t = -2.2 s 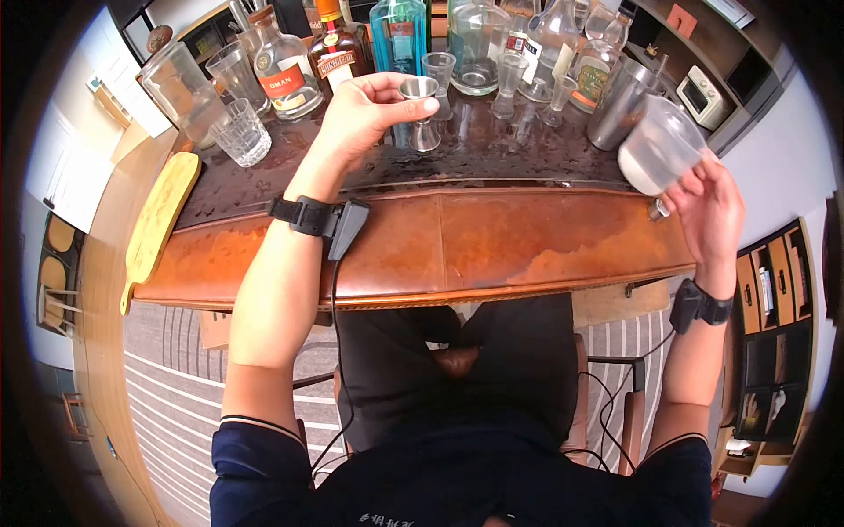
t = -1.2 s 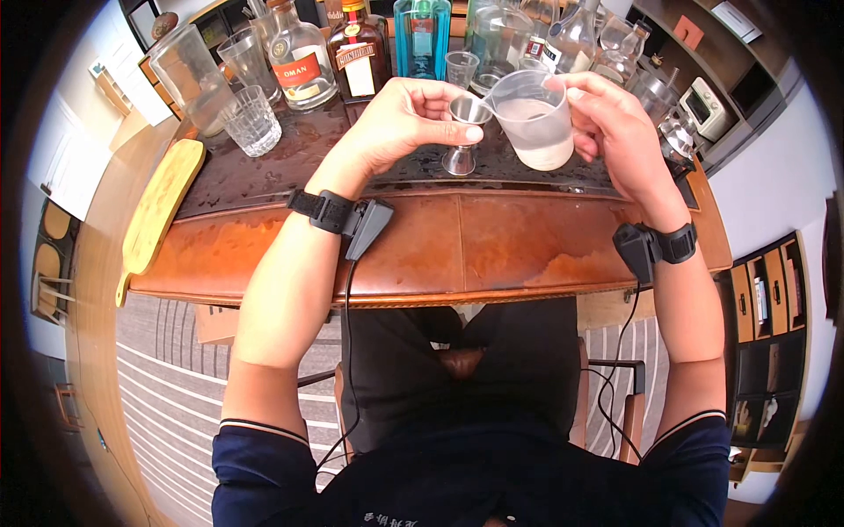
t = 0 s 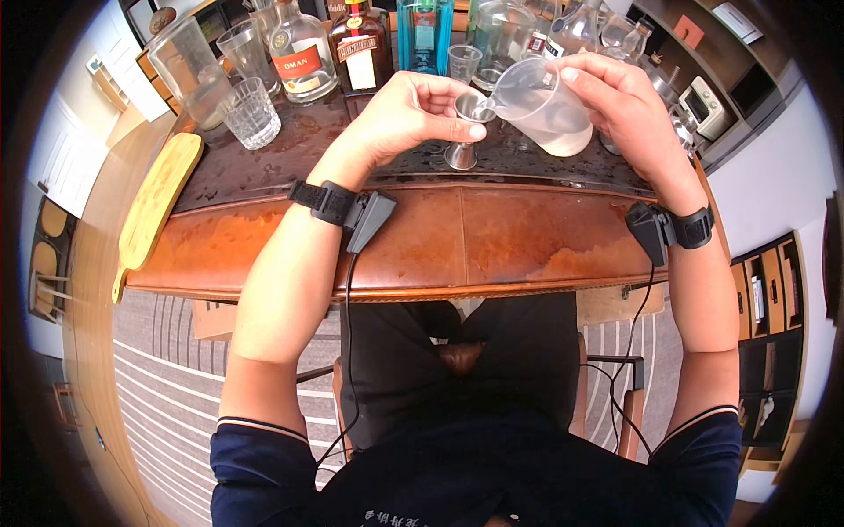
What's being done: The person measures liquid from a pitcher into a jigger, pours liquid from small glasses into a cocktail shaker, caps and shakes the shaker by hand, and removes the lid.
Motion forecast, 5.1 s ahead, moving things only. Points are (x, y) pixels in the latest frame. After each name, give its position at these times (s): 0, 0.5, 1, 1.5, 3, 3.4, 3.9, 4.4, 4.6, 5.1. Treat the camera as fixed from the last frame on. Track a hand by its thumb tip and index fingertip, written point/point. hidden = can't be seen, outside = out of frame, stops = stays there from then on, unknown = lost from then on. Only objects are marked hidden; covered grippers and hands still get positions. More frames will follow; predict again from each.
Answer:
steel jigger: (468, 129) (469, 130) (465, 128) (437, 100) (442, 32) (449, 31) (468, 21) (497, 110) (494, 119) (500, 136)
clear plastic measuring pitcher: (543, 108) (543, 106) (538, 115) (598, 183) (611, 192) (613, 193) (611, 192) (603, 181) (594, 152) (577, 117)
left hand: (481, 135)/(486, 106) (480, 134)/(487, 105) (475, 128)/(480, 105) (443, 90)/(445, 69) (450, 46)/(426, 33) (446, 45)/(447, 22) (473, 42)/(465, 9) (505, 103)/(502, 83) (502, 114)/(501, 93) (511, 134)/(515, 112)
right hand: (568, 75)/(550, 76) (565, 73)/(548, 76) (586, 93)/(557, 86) (637, 185)/(620, 171) (643, 197)/(638, 209) (644, 197)/(639, 209) (643, 197)/(635, 198) (642, 177)/(620, 167) (638, 144)/(610, 135) (611, 89)/(590, 99)

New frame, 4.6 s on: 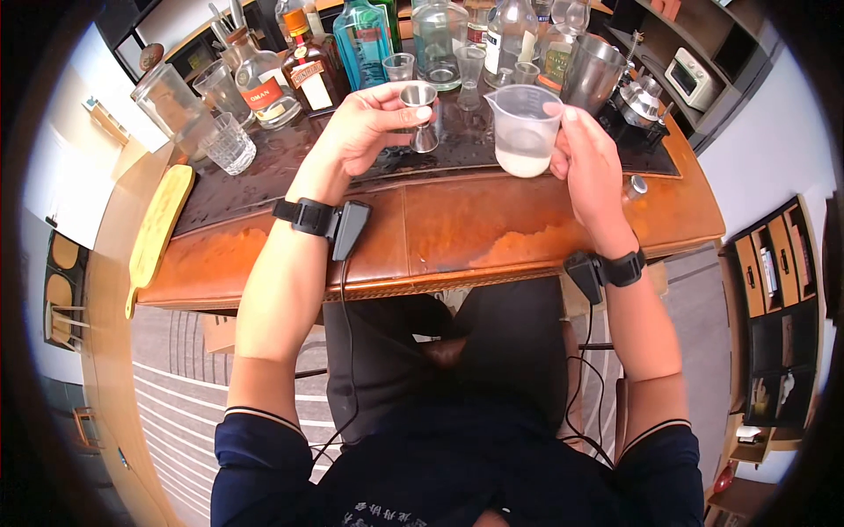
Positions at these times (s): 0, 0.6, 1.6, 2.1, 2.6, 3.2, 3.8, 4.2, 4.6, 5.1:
steel jigger: (422, 117) (424, 133) (427, 139) (427, 138) (430, 117) (447, 68) (421, 59) (437, 74) (451, 90) (475, 116)
clear plastic measuring pitcher: (525, 130) (493, 99) (489, 92) (489, 103) (553, 160) (573, 170) stops
left hand: (425, 112)/(428, 92) (429, 128)/(439, 107) (432, 136)/(443, 113) (431, 135)/(443, 113) (435, 110)/(436, 90) (478, 53)/(452, 49) (464, 49)/(441, 43) (456, 53)/(433, 32) (456, 30)/(444, 30) (493, 111)/(485, 90)
right hand: (569, 112)/(542, 110) (518, 62)/(508, 77) (495, 53)/(512, 72) (506, 66)/(509, 84) (593, 148)/(572, 143) (611, 169)/(591, 159) (611, 170)/(591, 160) (611, 171)/(592, 161) (610, 170)/(591, 160) (611, 164)/(589, 153)

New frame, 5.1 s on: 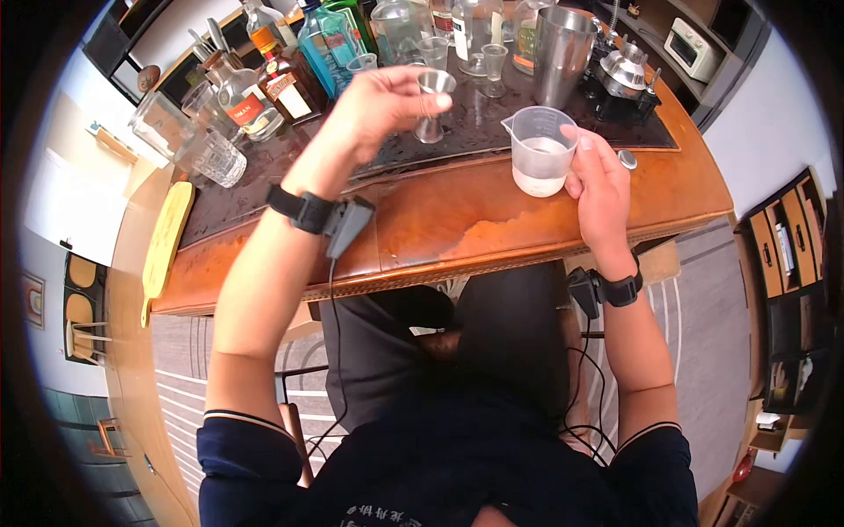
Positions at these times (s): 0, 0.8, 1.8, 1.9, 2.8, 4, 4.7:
steel jigger: (433, 107) (375, 132) (370, 139) (370, 140) (448, 117) (520, 37) (502, 51)
clear plastic measuring pitcher: (542, 152) (469, 95) (460, 87) (461, 87) (677, 146) (695, 161) (695, 160)
left hand: (447, 100)/(443, 79) (437, 131)/(442, 102) unknown
right hand: (584, 140)/(560, 130) (503, 52)/(501, 67) (488, 44)/(500, 58) (485, 46)/(499, 61) (716, 147)/(697, 135) (716, 165)/(702, 158) (716, 165)/(703, 158)

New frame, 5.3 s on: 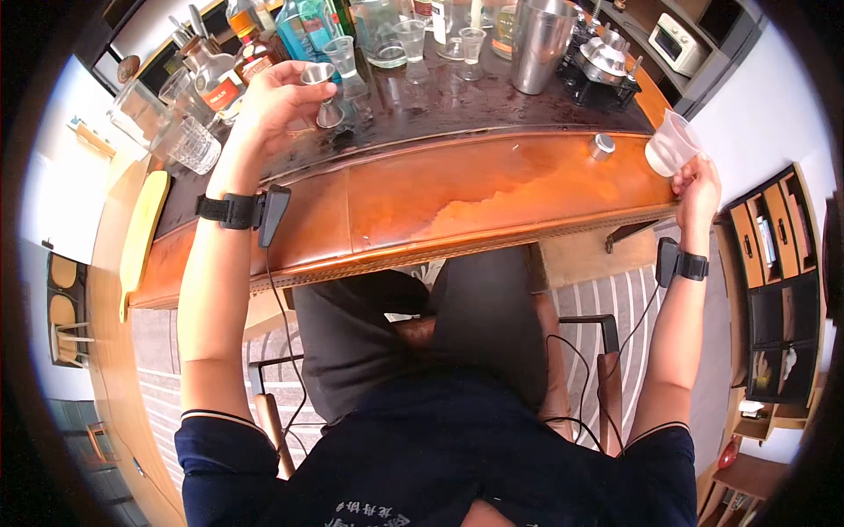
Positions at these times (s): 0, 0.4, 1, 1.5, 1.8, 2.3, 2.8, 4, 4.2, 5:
steel jigger: (324, 96) (279, 96) (278, 96) (282, 95) (277, 96) (245, 92) (245, 92) hidden hidden hidden
steel cocktail shaker tin: (541, 46) (541, 46) (541, 46) (541, 46) (541, 46) (536, 42) (344, 68) (270, 90) (276, 92) (294, 98)
small flared glass: (346, 65) (346, 65) (346, 65) (346, 65) (346, 65) (346, 65) hidden (339, 61) (344, 61) (278, 24)
left hand: (332, 83)/(324, 69) (283, 87)/(271, 75) (287, 85)/(274, 78) (278, 93)/(255, 86) (292, 84)/(269, 82) (384, 107)/(374, 100) (361, 76)/(328, 35) (274, 87)/(262, 69) (281, 91)/(268, 69) (299, 102)/(282, 76)
right hand: (699, 154)/(690, 160) (698, 158)/(688, 159) (710, 177)/(710, 175) (651, 155)/(663, 143) (619, 71)/(625, 65) (512, 23)/(575, 7) (308, 47)/outside (326, 72)/(362, 52) (323, 74)/(347, 52) (312, 18)/outside

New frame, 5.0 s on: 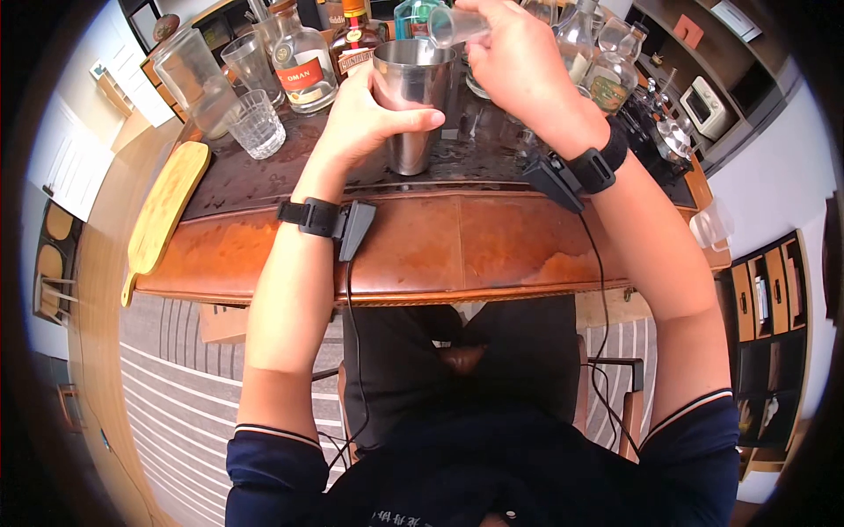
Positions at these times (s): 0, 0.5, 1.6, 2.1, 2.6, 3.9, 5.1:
steel cocktail shaker tin: (413, 107) (416, 109) (395, 95) (406, 101) (416, 109) (429, 114) (431, 125)
small flared glass: (460, 26) (436, 30) (461, 88) stops
small flared glass: (530, 87) (530, 87) (530, 87) (528, 84) (534, 70) (517, 47) (509, 95)
left hand: (437, 117)/(408, 79) (444, 126)/(420, 76) (421, 108)/(392, 69) (432, 115)/(411, 74) (440, 121)/(421, 77) (451, 136)/(423, 96) (446, 134)/(425, 129)
right hand: (485, 35)/(474, 3) (478, 40)/outside (463, 97)/(476, 99) (517, 86)/(540, 77) (515, 71)/(531, 60) (513, 40)/(520, 14) (596, 88)/(608, 81)

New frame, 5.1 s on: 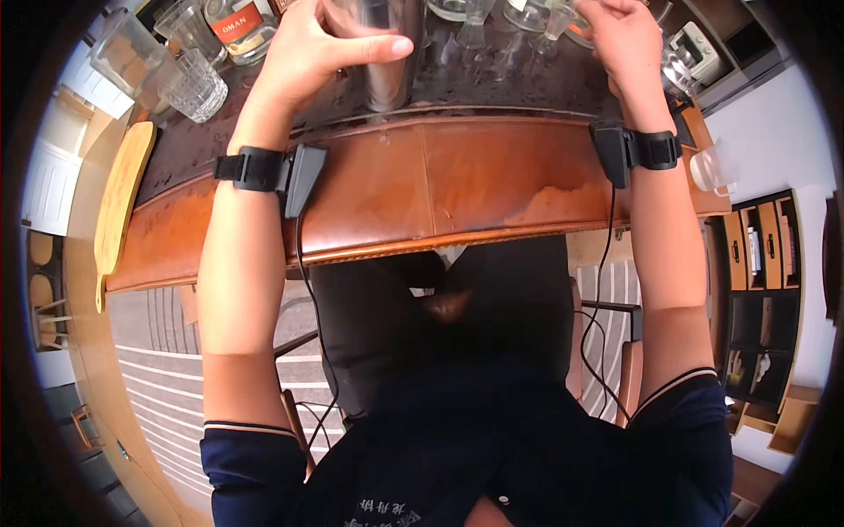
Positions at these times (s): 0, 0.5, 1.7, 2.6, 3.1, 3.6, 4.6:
small stemmed shot glass: (555, 28) (560, 26) outside (537, 19) stops
domed steel shaker lid: (678, 72) (678, 72) (678, 72) (678, 72) (675, 69) (672, 67) outside
left hand: (397, 53)/(374, 52) (401, 52)/(378, 22) (408, 52)/(384, 8) (410, 55)/(387, 35) (406, 52)/(385, 9) stops
right hand: (583, 5)/outside (543, 22)/(555, 22) outside (525, 15)/(532, 18) (620, 17)/(650, 14) (661, 50)/(684, 74) outside

